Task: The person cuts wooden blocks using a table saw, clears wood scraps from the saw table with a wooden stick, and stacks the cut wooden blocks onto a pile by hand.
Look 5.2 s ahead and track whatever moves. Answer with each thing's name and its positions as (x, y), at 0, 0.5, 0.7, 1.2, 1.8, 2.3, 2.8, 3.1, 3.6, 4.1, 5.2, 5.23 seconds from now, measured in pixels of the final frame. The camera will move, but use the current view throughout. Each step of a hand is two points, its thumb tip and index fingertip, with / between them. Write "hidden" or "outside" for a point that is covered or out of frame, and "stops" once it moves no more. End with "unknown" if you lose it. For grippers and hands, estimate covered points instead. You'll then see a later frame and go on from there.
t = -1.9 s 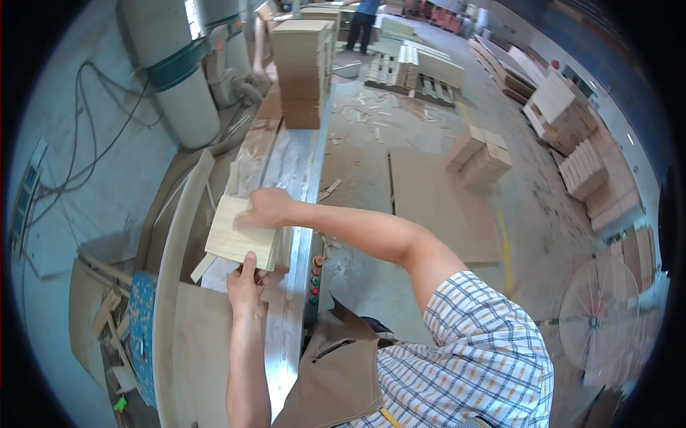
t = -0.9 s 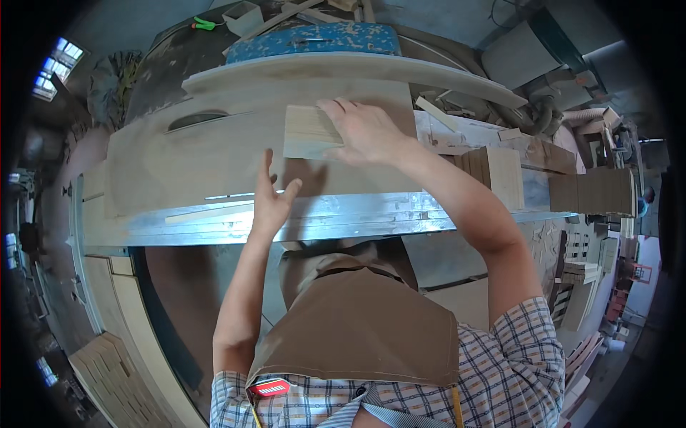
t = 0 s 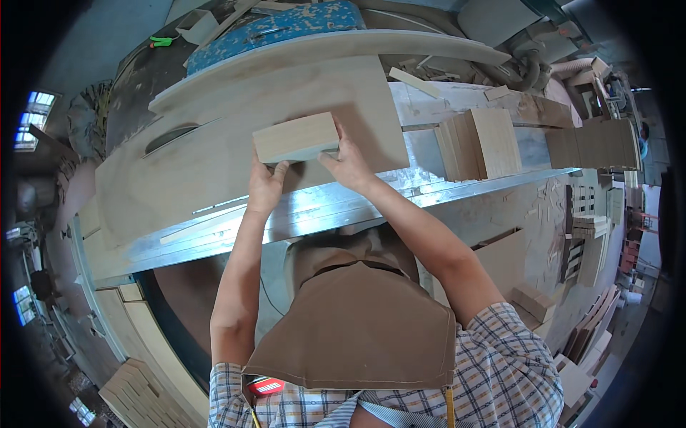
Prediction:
stack of square wooden boards: (297, 139) (297, 141) (297, 140) (296, 143) (274, 109) (254, 103) (251, 96) (256, 91) (243, 100) (216, 111) (177, 127) (175, 129)
left hand: (287, 161)/(265, 138) (288, 163)/(271, 144) (289, 162)/(271, 142) (284, 166)/(261, 145) (243, 134)/(244, 146) (250, 115)/(263, 130) (245, 106)/(259, 109) (256, 101)/(269, 109) (252, 109)/(250, 120) (236, 120)/(220, 133) (187, 149)/(183, 163) (185, 155)/(181, 167)
right hand: (322, 154)/(334, 115) (321, 152)/(335, 116) (321, 153)/(334, 116) (323, 145)/(329, 109) (282, 105)/(292, 113) (262, 105)/(281, 109) (265, 88)/(280, 94) (301, 84)/(277, 73) (265, 79)/(244, 83) (234, 90)/(214, 95) (194, 105)/(174, 113) (192, 106)/(172, 113)

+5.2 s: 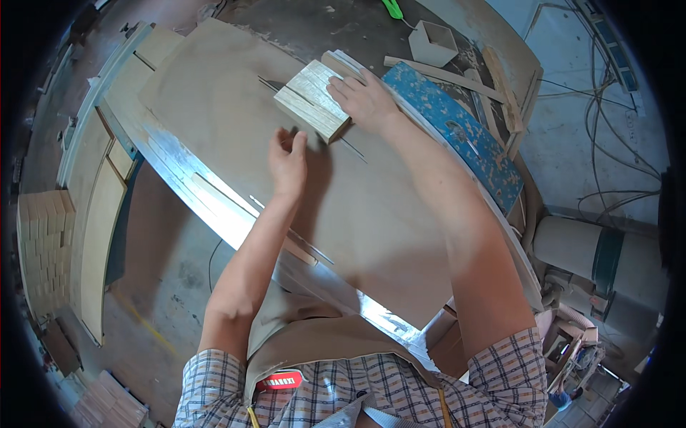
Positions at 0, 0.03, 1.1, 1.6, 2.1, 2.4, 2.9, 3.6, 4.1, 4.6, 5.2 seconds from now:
stack of square wooden boards: (317, 100) (313, 98) (166, 69) (148, 125) (120, 164) (106, 239) (115, 294) (66, 198) (65, 196) (65, 195) (59, 201)
left hand: (305, 134)/(284, 131) (298, 137)/(279, 133) (182, 140)/(181, 140) (188, 123)/(192, 137) (161, 147)/(173, 152) (137, 218)/(148, 210) (140, 263)/(148, 249) (176, 310)/(181, 313) (192, 308)/(199, 311) (187, 313)/(192, 313) (173, 294)/(174, 292)
right hand: (352, 104)/(331, 85) (351, 102)/(329, 84) (210, 67)/(197, 62) (191, 112)/(206, 102) (163, 134)/(183, 124) (148, 187)/(168, 175) (151, 245)/(162, 245) (77, 180)/(89, 178) (73, 179)/(86, 174) (81, 180)/(93, 175) (241, 232)/(243, 214)

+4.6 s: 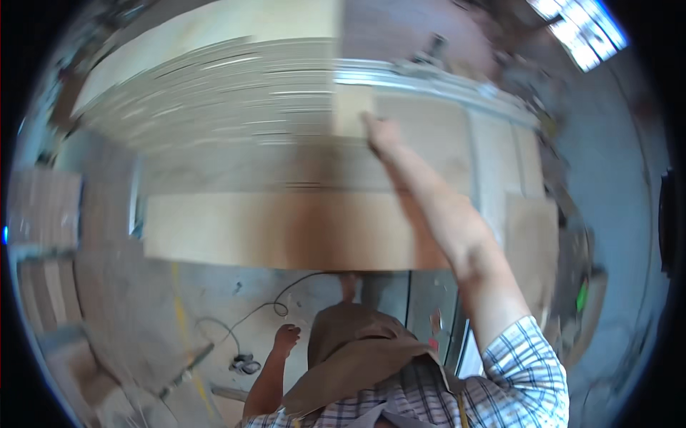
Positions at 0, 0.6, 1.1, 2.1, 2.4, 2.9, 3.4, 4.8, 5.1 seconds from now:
long thin wooden stick: (488, 362) (488, 362) (478, 361) (491, 397) (486, 407) outside (491, 402) (473, 396) (473, 396)
narrow wooden offcut bundle: (538, 322) (538, 322) (538, 322) (516, 396) outside outside hidden hidden hidden
left hand: (302, 330)/(302, 330) (295, 297)/(296, 295) (342, 314)/(341, 305) (359, 279)/(359, 270) (385, 284)/(385, 276) (382, 286)/(381, 278) (378, 320)/(371, 313) outside outside
right hand: (363, 115)/(370, 129) (467, 366)/(481, 361) (459, 380)/(464, 379) (457, 398)/(455, 399) (449, 409)/(444, 405) outside (453, 419)/(460, 417) outside outside

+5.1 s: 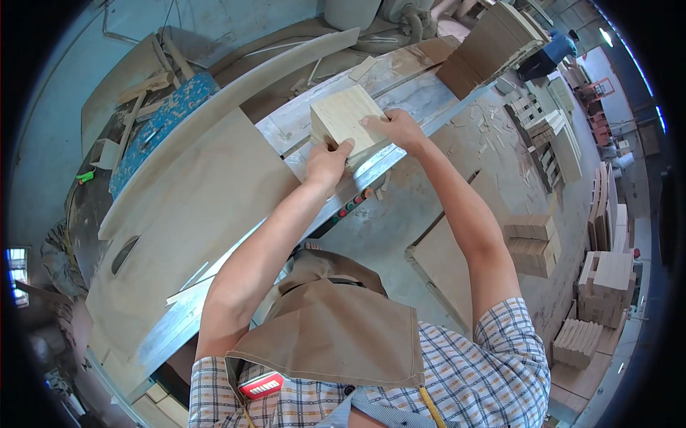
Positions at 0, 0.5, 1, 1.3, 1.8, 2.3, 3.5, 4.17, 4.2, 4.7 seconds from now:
stack of square wooden boards: (348, 121) (347, 114) (256, 201) (212, 243) (164, 208) (190, 220) (206, 185) (206, 201) (208, 204) (202, 215)
left hand: (352, 140)/(341, 150) (346, 133)/(338, 136) (261, 227)/(254, 214) (225, 262)/(211, 260) (204, 269)/(200, 275) (199, 256)/(168, 259) (201, 220)/(175, 212) (209, 219)/(190, 213) (212, 221)/(193, 215) (180, 224)/(187, 227)
right hand: (366, 123)/(377, 128) (364, 112)/(371, 117) (267, 190)/(268, 184) (206, 226)/(212, 224) (162, 204)/(135, 187) (203, 218)/(180, 204) (233, 185)/(243, 176) (225, 199)/(219, 179) (226, 203)/(218, 182) (204, 205)/(214, 202)

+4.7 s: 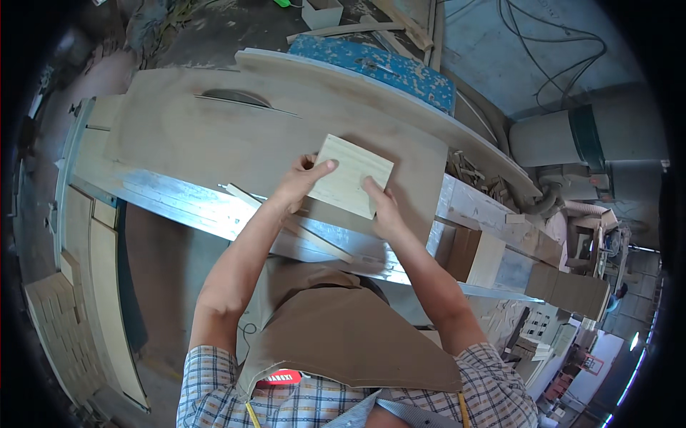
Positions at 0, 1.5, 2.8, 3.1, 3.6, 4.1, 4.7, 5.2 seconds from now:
stack of square wooden boards: (350, 177) (313, 103) (285, 88) (263, 85) (234, 83) (201, 73) (127, 102) (114, 151)
left hand: (334, 162)/(323, 161) (326, 115)/(329, 131) (292, 114)/(271, 115) (272, 111)/(251, 112) (223, 141)/(214, 145) (201, 190)/(195, 187) (170, 204)/(167, 199) (148, 156)/(156, 166)
right hand: (368, 178)/(363, 176) (372, 124)/(372, 112) (315, 89)/(295, 80) (298, 85)/(277, 77) (274, 78)/(253, 73) (240, 71)/(223, 68) (164, 87)/(154, 86) (157, 147)/(150, 137)

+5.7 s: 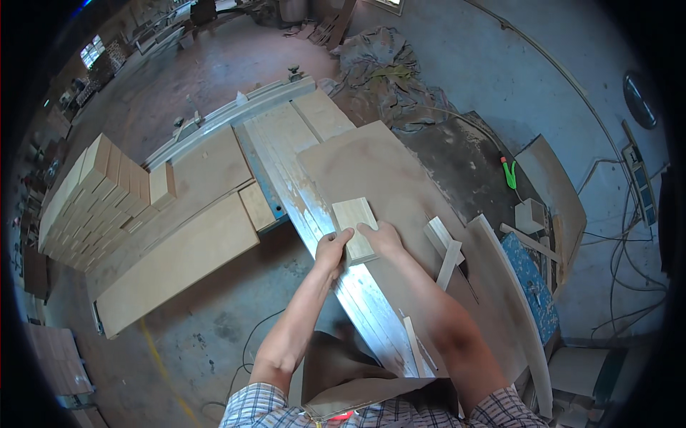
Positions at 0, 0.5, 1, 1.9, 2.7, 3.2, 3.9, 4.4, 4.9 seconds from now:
stack of square wooden boards: (357, 229) (301, 334) (199, 258) (145, 177) (154, 181) (154, 181) (154, 181) hidden hidden
long thin wooden stick: (414, 346) (414, 346) hidden hidden (419, 344) (393, 268) (472, 350) (470, 351) (492, 374)
narrow wooden offcut bundle: (445, 246) (445, 246) (445, 246) (445, 246) (445, 246) (445, 246) (502, 331) (522, 369) (526, 374)
left hand: (349, 231)/(350, 236) (297, 314)/(308, 308) (211, 296)/(220, 292) (242, 376)/(245, 376) (232, 330)/(233, 328) (247, 341)/(247, 333) (250, 308)/(251, 306) (269, 297)/(268, 291) (276, 301)/(275, 296)
right hand: (359, 227)/(373, 230) (318, 304)/(309, 303) (226, 236)/(229, 242) (160, 165)/(169, 174) (425, 381)/(436, 376) (382, 301)/(380, 302) (454, 368)/(446, 370) (448, 375)/(448, 372) (471, 394)/(465, 392)

